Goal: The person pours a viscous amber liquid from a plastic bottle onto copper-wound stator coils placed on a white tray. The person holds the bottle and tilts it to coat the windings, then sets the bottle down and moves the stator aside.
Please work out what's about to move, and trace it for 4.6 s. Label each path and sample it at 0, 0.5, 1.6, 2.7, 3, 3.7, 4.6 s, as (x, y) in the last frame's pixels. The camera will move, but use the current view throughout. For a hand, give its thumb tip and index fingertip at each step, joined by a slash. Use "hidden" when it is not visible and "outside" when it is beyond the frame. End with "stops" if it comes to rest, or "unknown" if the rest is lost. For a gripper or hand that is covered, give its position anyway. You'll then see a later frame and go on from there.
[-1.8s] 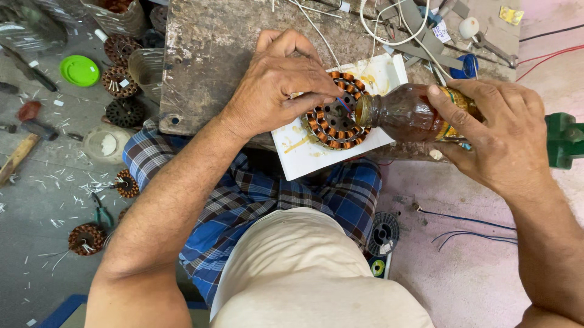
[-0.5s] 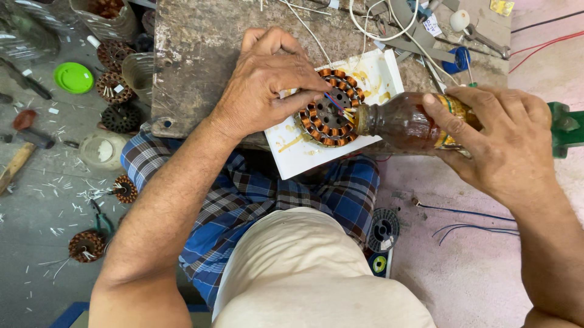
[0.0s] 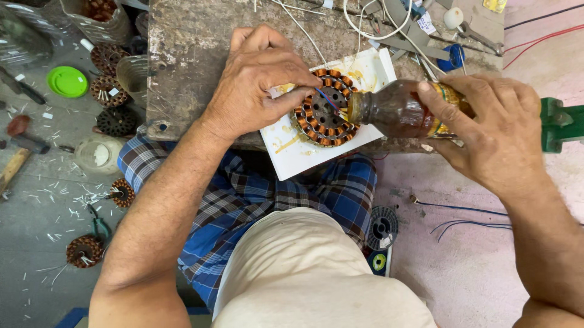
plastic bottle of amber varnish: (420, 109) (428, 111) (417, 81) (391, 70) (381, 72) (373, 87) (379, 101)
left hand: (310, 94)/(314, 85) (308, 92)/(312, 85) (331, 186)/(342, 170) (336, 205)/(343, 194) (336, 206)/(340, 195) (329, 205)/(333, 194) (280, 60)/(282, 50)
right hand: (433, 141)/(419, 89) (440, 142)/(426, 90) (428, 120)/(413, 60) (407, 107)/(385, 47) (399, 109)/(372, 50) (395, 112)/(366, 66) (399, 128)/(377, 80)

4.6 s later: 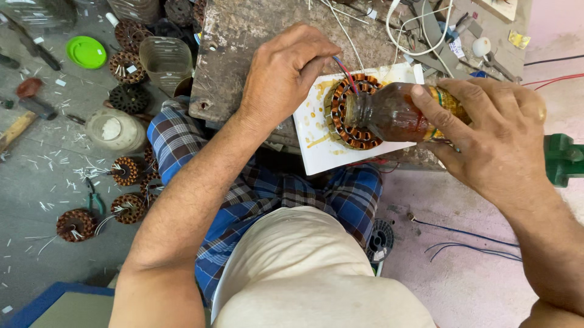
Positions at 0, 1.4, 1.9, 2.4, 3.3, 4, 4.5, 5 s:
plastic bottle of amber varnish: (416, 113) (435, 138) (445, 139) (451, 139) (460, 135) (466, 132) (457, 126) (464, 123)
right hand: (429, 142)/(420, 92) (444, 167)/(436, 121) (449, 169)/(446, 122) (454, 170)/(452, 122) (459, 168)/(463, 120) (466, 165)/(469, 117) (462, 157)/(460, 110) (461, 157)/(467, 106)

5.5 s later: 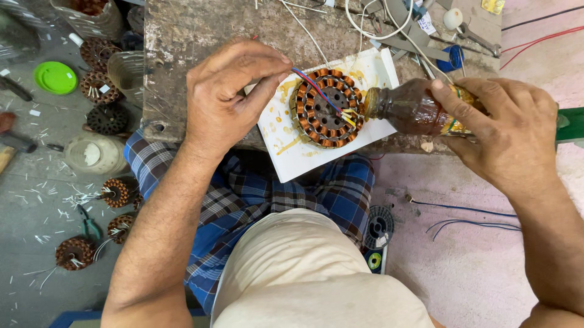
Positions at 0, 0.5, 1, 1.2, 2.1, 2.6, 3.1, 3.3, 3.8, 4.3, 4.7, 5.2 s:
plastic bottle of amber varnish: (434, 108) (429, 92) (423, 82) (422, 79) (400, 60) (388, 60) (376, 60) (370, 62) (366, 70) (368, 85) (377, 82) (374, 109)
left hand: (285, 73)/(284, 66) (283, 79)/(285, 74) (288, 126)/(292, 120) (309, 166)/(315, 157) (332, 213)/(344, 201) (328, 215)/(342, 201) (326, 215)/(340, 199) (325, 214)/(338, 198) (324, 213)/(336, 198) (319, 215)/(330, 201) (295, 179)/(300, 170) (268, 67)/(272, 57)
right hand: (444, 138)/(436, 87) (442, 128)/(433, 70) (434, 119)/(422, 62) (429, 113)/(420, 57) (421, 92)/(400, 40) (407, 91)/(387, 36) (399, 89)/(373, 35) (393, 90)/(367, 38) (385, 100)/(358, 51) (390, 111)/(358, 66) (400, 117)/(374, 64) (395, 128)/(367, 90)

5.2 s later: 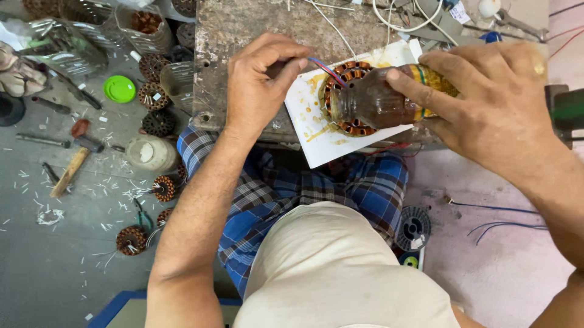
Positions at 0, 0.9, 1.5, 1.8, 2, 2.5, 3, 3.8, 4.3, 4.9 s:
plastic bottle of amber varnish: (406, 95) (411, 111) (424, 118) (429, 124) (432, 123) (444, 127) (450, 128) (462, 117) (466, 113) (464, 102)
right hand: (428, 114)/(398, 75) (432, 130)/(400, 93) (444, 139)/(414, 102) (452, 146)/(418, 108) (454, 148)/(422, 111) (461, 153)/(435, 112) (464, 154)/(444, 112) (471, 145)/(458, 100) (471, 142)/(463, 93) (473, 134)/(465, 81)

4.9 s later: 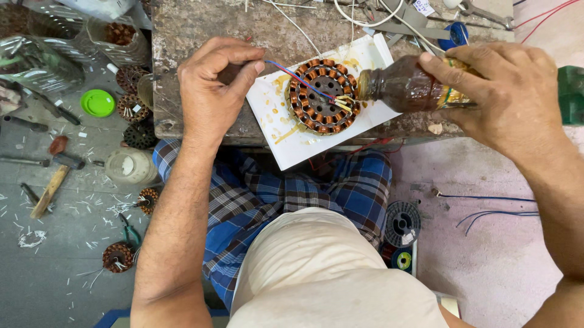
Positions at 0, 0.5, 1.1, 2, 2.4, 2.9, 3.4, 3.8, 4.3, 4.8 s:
plastic bottle of amber varnish: (429, 83) (502, 57) (486, 65) (499, 61) (511, 58) (521, 55) (509, 69) (487, 77) (482, 70) (481, 71)
left hand: (261, 63)/(259, 54) (249, 94)/(219, 57) (305, 235)/(309, 131) (267, 236)/(230, 213) (236, 200)/(188, 196) (215, 195)/(187, 195) (289, 224)/(275, 203) (361, 163)/(319, 118) (359, 146)/(314, 80) (355, 149)/(316, 72)
right hand: (443, 115)/(426, 62) (462, 97)/(542, 14) (449, 97)/(511, 73) (459, 94)/(509, 71) (477, 92)/(522, 58) (503, 87)/(534, 55) (470, 103)/(521, 63) (450, 113)/(512, 71) (443, 108)/(499, 76) (440, 109)/(498, 82)

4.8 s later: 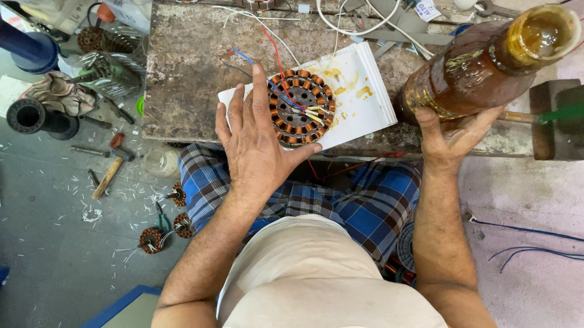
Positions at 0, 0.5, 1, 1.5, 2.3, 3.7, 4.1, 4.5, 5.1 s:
plastic bottle of amber varnish: (474, 71) (476, 71) (477, 72) (478, 66) (479, 64) (348, 95) (326, 93) (308, 85) (302, 67)
copper-wound stator with red and blue leads: (297, 108) (297, 108) (296, 109) (273, 103) (301, 106) (285, 100) stops
left hand: (318, 154)/(254, 77) (318, 153)/(255, 76) (317, 150)/(249, 73) (295, 146)/(247, 56) (301, 159)/(346, 61) (191, 77)/(157, 52) (189, 77)/(154, 50) (186, 76)/(150, 50) (182, 74)/(149, 49)
right hand: (422, 115)/(503, 84) (423, 116)/(504, 81) (426, 114)/(505, 81) (426, 112)/(509, 82) (425, 111)/(513, 75) (386, 117)/(336, 66) (366, 112)/(314, 64) (349, 104)/(295, 54) (345, 84)/(288, 32)

